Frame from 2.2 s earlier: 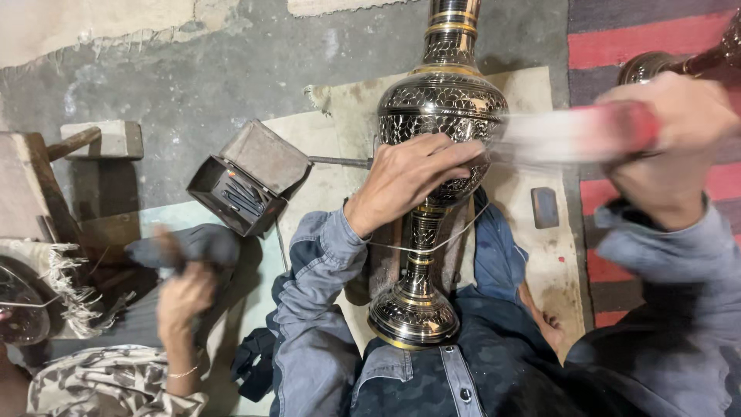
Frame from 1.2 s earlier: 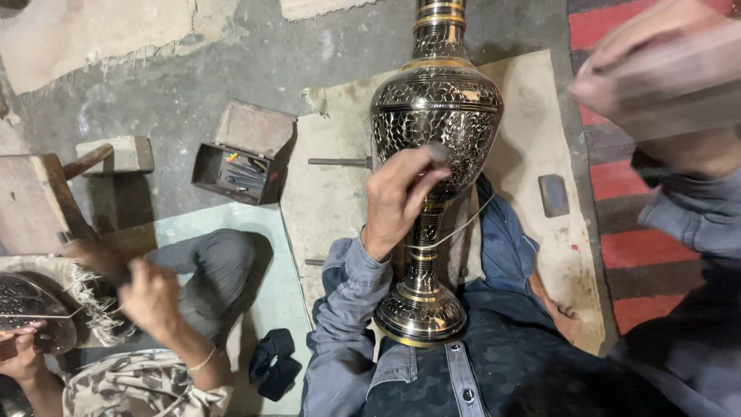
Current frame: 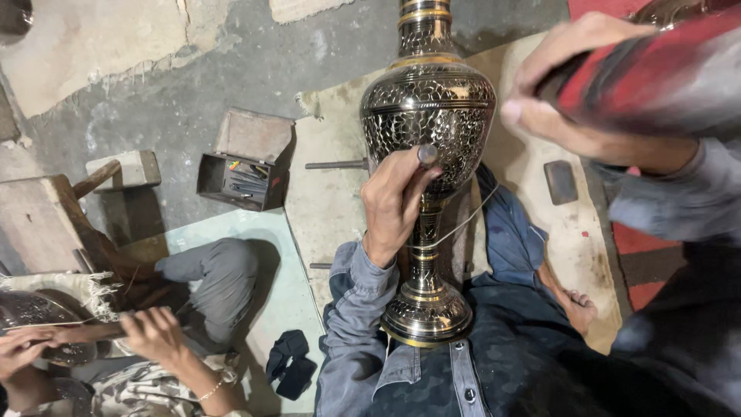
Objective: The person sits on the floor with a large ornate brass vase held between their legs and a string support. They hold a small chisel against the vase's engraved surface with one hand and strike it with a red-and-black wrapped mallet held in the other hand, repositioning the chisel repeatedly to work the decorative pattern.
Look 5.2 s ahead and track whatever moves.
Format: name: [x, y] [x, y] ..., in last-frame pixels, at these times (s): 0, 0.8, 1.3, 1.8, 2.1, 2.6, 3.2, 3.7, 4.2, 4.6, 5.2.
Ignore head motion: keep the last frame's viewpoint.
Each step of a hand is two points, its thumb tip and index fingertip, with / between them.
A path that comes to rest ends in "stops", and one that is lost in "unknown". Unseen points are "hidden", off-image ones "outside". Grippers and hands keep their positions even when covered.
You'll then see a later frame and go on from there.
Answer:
red-and-black wrapped mallet: [648, 79] [538, 129] [589, 100] [495, 145] [478, 134] [473, 148] [504, 140] [554, 156] [513, 155] [533, 153] [528, 147]
small metal chisel: [425, 159] [365, 166] [405, 183] [396, 195] [392, 200] [392, 204] [405, 196] [417, 187] hidden hidden hidden
left hand: [429, 175]/[424, 158] [388, 165]/[383, 155] [431, 175]/[422, 166] [416, 191]/[416, 181] [400, 185]/[387, 180] [409, 200]/[402, 189] [415, 191]/[401, 181] [429, 202]/[423, 185] [411, 203]/[409, 202] [417, 201]/[409, 197] [415, 215]/[418, 206]
right hand: [509, 104]/[525, 79] [568, 143]/[574, 132] [569, 129]/[593, 102] [553, 114]/[566, 88] [547, 103]/[542, 69] [557, 98]/[563, 82] [584, 132]/[586, 104] [568, 123]/[574, 107] [560, 124]/[586, 102] [570, 118]/[584, 109] [607, 139]/[605, 107]

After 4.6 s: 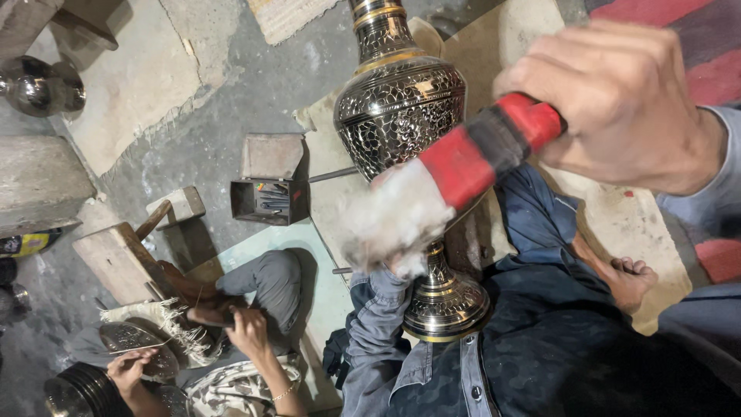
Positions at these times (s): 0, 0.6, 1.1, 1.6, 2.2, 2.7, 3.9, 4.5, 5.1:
red-and-black wrapped mallet: [486, 145] [484, 138] [531, 116] [621, 39] [432, 87] [408, 96] [459, 77] [653, 13] [527, 113]
small metal chisel: hidden hidden [330, 180] [385, 164] [387, 173] [386, 174] [392, 183] [393, 172] [344, 162]
left hand: [415, 199]/[407, 196] [411, 214]/[415, 204] [368, 172]/[352, 161] [413, 159]/[401, 157] [406, 163]/[397, 159] [401, 162]/[393, 159] [408, 165]/[394, 163] [416, 167]/[398, 163] [378, 158]/[371, 147]
right hand: [517, 101]/[526, 91] [568, 113]/[549, 84] [554, 119]/[554, 105] [545, 103]/[563, 68] [536, 52]/[508, 29] [487, 54]/[468, 37] [512, 76]/[481, 45] [506, 87]/[513, 60] [519, 150]/[550, 111]

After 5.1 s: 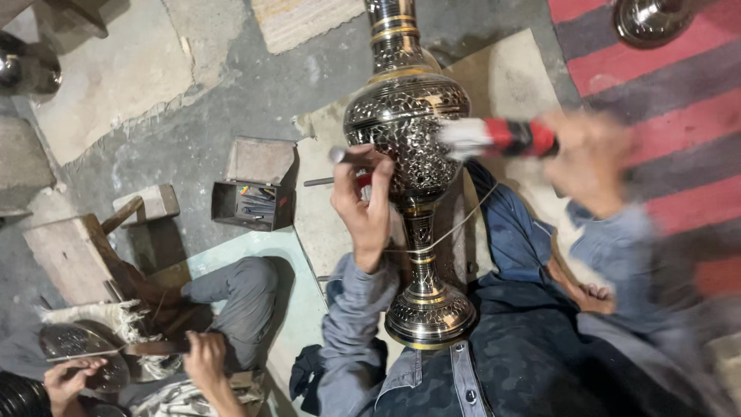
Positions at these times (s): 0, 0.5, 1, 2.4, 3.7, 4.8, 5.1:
red-and-black wrapped mallet: [519, 137] [540, 122] [577, 145] [609, 152] [537, 158] outside outside
small metal chisel: [352, 161] [456, 172] [470, 169] [470, 171] [318, 100] [420, 67] [423, 64]
left hand: [385, 161]/[380, 150] [446, 187]/[463, 159] [448, 183]/[462, 156] [446, 184]/[467, 158] [352, 121]/[334, 95] [427, 103]/[412, 52] [429, 104]/[416, 52]
right hand: [510, 170]/[539, 136] [550, 132]/[575, 105] [564, 148]/[577, 142] [578, 141]/[592, 136] [522, 182]/[532, 158] [524, 17]/outside [536, 3]/outside

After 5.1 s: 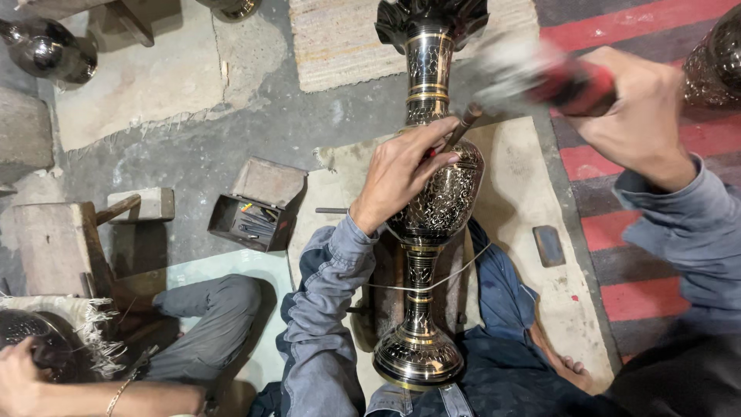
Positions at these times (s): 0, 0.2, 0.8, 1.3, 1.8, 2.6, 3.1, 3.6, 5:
red-and-black wrapped mallet: [562, 83] [578, 72] [553, 95] [547, 81] [526, 88] [550, 65] [528, 80] [575, 59] [532, 193]
small metal chisel: [459, 127] [458, 130] [450, 140] [451, 132] [445, 133] [450, 134] [451, 134] [451, 136] [380, 129]
left hand: [458, 160]/[455, 117] [455, 158]/[453, 119] [456, 160]/[456, 119] [453, 152]/[446, 111] [447, 163]/[438, 121] [449, 165]/[443, 126] [449, 165]/[443, 126] [446, 165]/[443, 126] [406, 153]/[392, 124]
right hand: [556, 100]/[574, 73] [550, 104]/[566, 80] [574, 103]/[591, 89] [572, 86]/[587, 77] [543, 97]/[544, 74] [541, 108]/[542, 78] [535, 82]/[549, 71] [541, 95]/[558, 68] [501, 213]/[513, 202]

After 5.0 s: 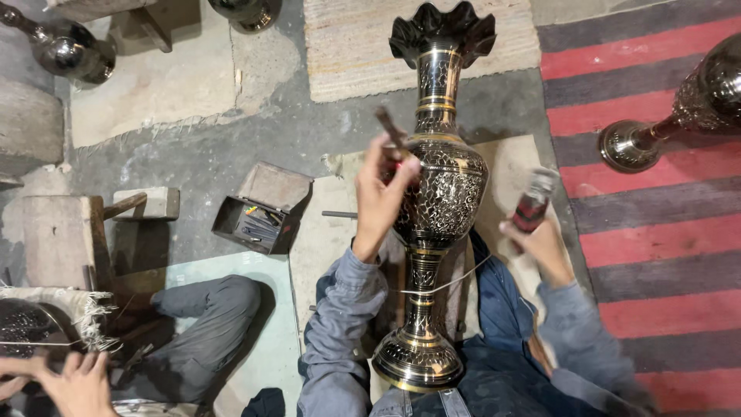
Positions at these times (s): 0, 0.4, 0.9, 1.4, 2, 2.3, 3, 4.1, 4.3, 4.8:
red-and-black wrapped mallet: [533, 206] [610, 131] [505, 87] [534, 53] [498, 86] [540, 56] [510, 101] [545, 45] [475, 76] [474, 92]
small metal chisel: [394, 137] [424, 153] [438, 142] [438, 145] [442, 141] [440, 147] [441, 149] [412, 156] [420, 159] [421, 158]
left hand: [418, 160]/[405, 133] [440, 170]/[423, 138] [446, 169]/[428, 137] [445, 170]/[431, 139] [446, 171]/[434, 140] [445, 173]/[434, 139] [444, 173]/[434, 142] [434, 178]/[416, 150] stops
right hand: [502, 224]/[514, 214] [553, 172]/[573, 145] [529, 100]/[538, 73] [526, 98]/[533, 69] [504, 105]/[509, 85] [503, 108]/[505, 70] [547, 109]/[544, 88] [505, 102]/[516, 66] [503, 101]/[506, 71] [497, 110]/[497, 81]

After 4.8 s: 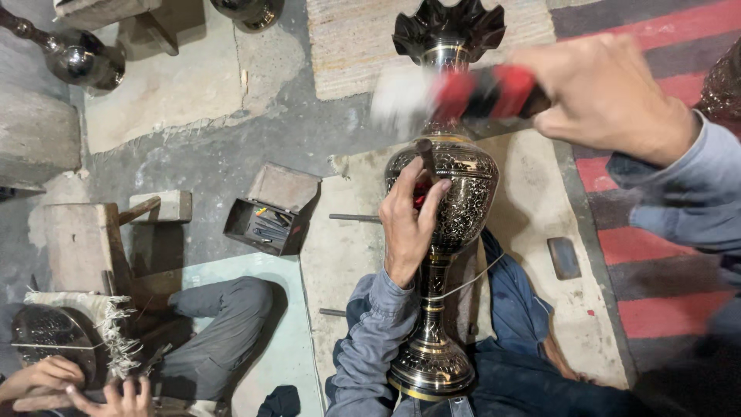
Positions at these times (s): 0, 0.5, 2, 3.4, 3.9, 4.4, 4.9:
red-and-black wrapped mallet: [480, 93] [456, 114] [530, 163] [596, 179] [604, 177] [605, 186] [543, 211]
small metal chisel: [426, 162] [428, 166] [396, 158] [493, 188] [501, 187] [502, 191] [405, 152]
left hand: [442, 182]/[423, 155] [444, 183]/[422, 157] [425, 176]/[409, 151] [475, 207]/[494, 173] [474, 206]/[495, 176] [475, 205]/[497, 179] [419, 165]/[413, 143]
right hand: [505, 111]/[505, 80] [489, 114]/[476, 77] [576, 173]/[570, 152] [577, 181]/[591, 173] [588, 180]/[607, 170] [595, 194]/[606, 181] [541, 216]/[552, 208]

